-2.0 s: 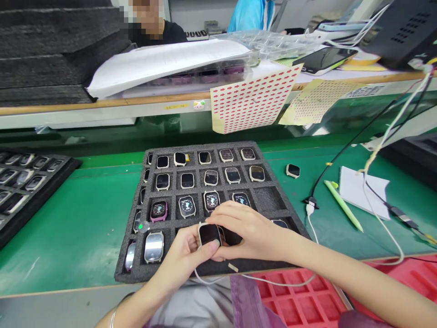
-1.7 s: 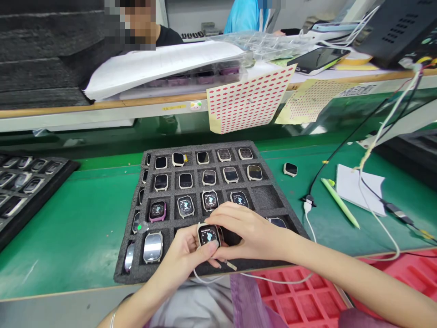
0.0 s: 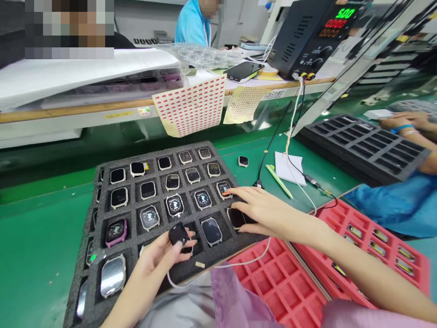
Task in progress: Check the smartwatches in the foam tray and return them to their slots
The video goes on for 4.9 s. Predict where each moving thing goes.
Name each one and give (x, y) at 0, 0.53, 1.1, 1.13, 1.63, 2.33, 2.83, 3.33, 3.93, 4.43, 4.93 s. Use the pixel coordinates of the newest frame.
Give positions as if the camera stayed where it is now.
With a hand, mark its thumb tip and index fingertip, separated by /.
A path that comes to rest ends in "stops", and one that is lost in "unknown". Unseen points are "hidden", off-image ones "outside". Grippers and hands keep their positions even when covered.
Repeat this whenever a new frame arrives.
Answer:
silver smartwatch: (236, 217) (183, 248) (175, 240) (174, 239) (173, 242) (170, 236) (165, 235) (166, 240) (166, 241) (234, 218) (230, 217)
left hand: (184, 240)/(190, 230) (172, 234)/(183, 229) (190, 243)/(189, 241) (190, 242)/(188, 243) (187, 244)/(185, 249) (179, 234)/(178, 250) (176, 233)/(180, 245) (177, 238)/(184, 225) (177, 238)/(185, 229) (171, 234)/(184, 232) (176, 235)/(187, 235)
right hand: (240, 228)/(232, 212) (194, 256)/(182, 234) (185, 247)/(175, 233) (184, 247)/(175, 233) (182, 252)/(172, 233) (175, 249)/(170, 229) (172, 248)/(164, 227) (172, 253)/(165, 232) (173, 254)/(164, 229) (237, 232)/(226, 213) (231, 237)/(215, 225)

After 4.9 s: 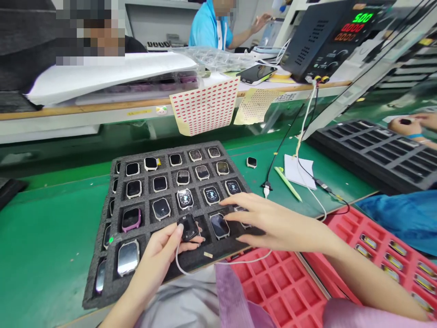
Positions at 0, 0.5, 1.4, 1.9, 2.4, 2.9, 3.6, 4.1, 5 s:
silver smartwatch: (219, 225) (218, 224) (185, 225) (182, 228) (185, 230) (187, 229) (216, 220) hidden hidden
silver smartwatch: (193, 233) (193, 233) (193, 233) (193, 233) (193, 233) (193, 233) (193, 233) (192, 228) (168, 227)
black charging dock with white cable: (188, 227) (189, 225) hidden hidden hidden hidden (164, 226) (167, 223) (156, 225)
left hand: (188, 225)/(197, 227) (188, 223)/(200, 224) (195, 230)/(196, 225) (191, 230)/(195, 220) (193, 230)/(198, 220) (194, 230)/(197, 229) (172, 230)/(177, 225) (173, 229)/(180, 217) (174, 238)/(175, 214)
right hand: (239, 231)/(223, 219) (222, 232)/(212, 217) (191, 235)/(183, 221) (188, 245)/(180, 219) (189, 248)/(182, 221) (190, 245)/(184, 221) (223, 235)/(215, 215) (200, 238)/(190, 229) (173, 233)/(164, 220)

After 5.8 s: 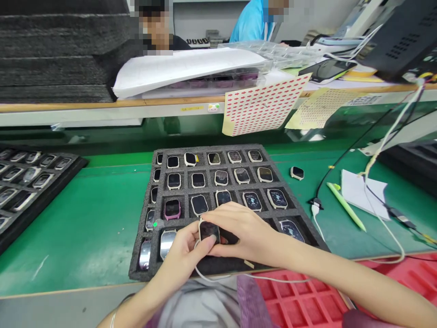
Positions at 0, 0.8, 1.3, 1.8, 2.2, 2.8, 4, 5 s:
silver smartwatch: (210, 232) (211, 230) (212, 236) (211, 234) (213, 233) (242, 237) hidden hidden
silver smartwatch: (202, 238) (202, 238) (202, 238) (202, 238) (202, 238) (202, 238) (186, 231) (176, 234)
black charging dock with white cable: hidden hidden hidden hidden hidden (189, 230) (175, 230) hidden
left hand: (217, 235)/(223, 225) (218, 230)/(224, 227) (220, 238)/(225, 226) (219, 235)/(224, 234) (215, 231)/(222, 239) (188, 231)/(204, 233) (175, 224)/(190, 225) (186, 236)/(190, 232)
right hand: (208, 248)/(203, 224) (210, 248)/(203, 220) (211, 252)/(204, 226) (211, 255)/(205, 222) (210, 253)/(204, 219) (243, 245)/(235, 225) (194, 239)/(182, 222) (179, 252)/(172, 226)

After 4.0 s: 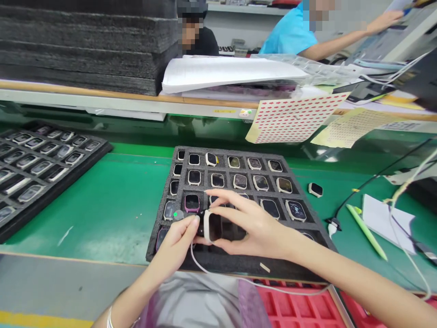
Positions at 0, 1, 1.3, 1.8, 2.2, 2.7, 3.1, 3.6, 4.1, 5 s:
silver smartwatch: (214, 226) (201, 227) (201, 228) (204, 231) (205, 232) (206, 234) (207, 236) stops
left hand: (201, 218)/(214, 222) (212, 231)/(213, 228) (212, 231)/(213, 228) (213, 232)/(211, 233) (215, 234)/(213, 235) (216, 235)/(214, 236) (215, 237)/(213, 238) stops
right hand: (220, 235)/(211, 217) (203, 244)/(197, 219) (202, 244)/(197, 222) (205, 242)/(201, 225) (206, 243)/(203, 225) (207, 244)/(204, 225) (207, 245)/(205, 226) stops

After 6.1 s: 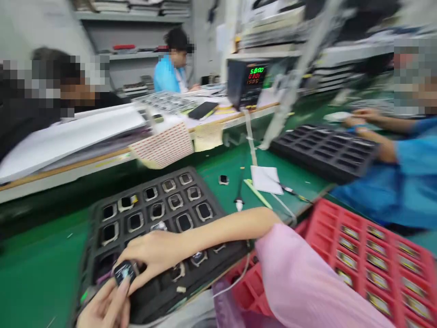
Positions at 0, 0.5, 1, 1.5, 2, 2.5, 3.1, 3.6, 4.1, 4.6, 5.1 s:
silver smartwatch: (124, 273) (132, 261) (139, 272) hidden hidden hidden hidden hidden hidden (139, 272) (139, 272)
silver smartwatch: hidden (88, 291) (88, 291) (91, 293) (61, 308) (73, 304) (76, 304) (77, 305) (76, 306) (81, 296) (99, 294)
black charging dock with white cable: hidden hidden (79, 301) outside hidden hidden hidden hidden hidden outside (236, 190)
left hand: (147, 242)/(151, 241) (126, 262)/(132, 269) (71, 303)/(83, 310) outside (68, 300)/(94, 299) (86, 297)/(101, 293) (90, 296)/(103, 293) (90, 298)/(105, 289) (89, 301)/(102, 285) outside (94, 299)/(89, 291)
right hand: (126, 290)/(119, 269) (128, 275)/(114, 255) (130, 289)/(121, 262) (101, 302)/(99, 282) (74, 319)/(65, 301) (81, 317)/(71, 296) (81, 318)/(74, 294) (80, 319)/(76, 294) (82, 318)/(75, 300) outside/(63, 315) (241, 194)/(244, 206)

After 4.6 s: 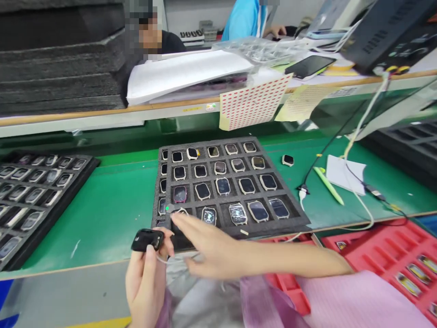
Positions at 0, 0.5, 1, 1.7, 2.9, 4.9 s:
silver smartwatch: (209, 217) (209, 217) (210, 218) (220, 203) (217, 203) (216, 211)
silver smartwatch: (179, 217) (182, 221) (187, 224) (189, 215) (193, 215) hidden
black charging dock with white cable: (147, 241) (324, 175) (315, 178) stops
left hand: (159, 242)/(165, 232) (182, 222)/(174, 216) (191, 223)/(189, 218) (193, 207)/(190, 194) (203, 212)/(196, 194) unknown
right hand: (187, 258)/(171, 224) (340, 180)/(332, 194) (215, 217)/(216, 218) (212, 206)/(207, 189) (222, 198)/(211, 188) (220, 208)/(209, 198)

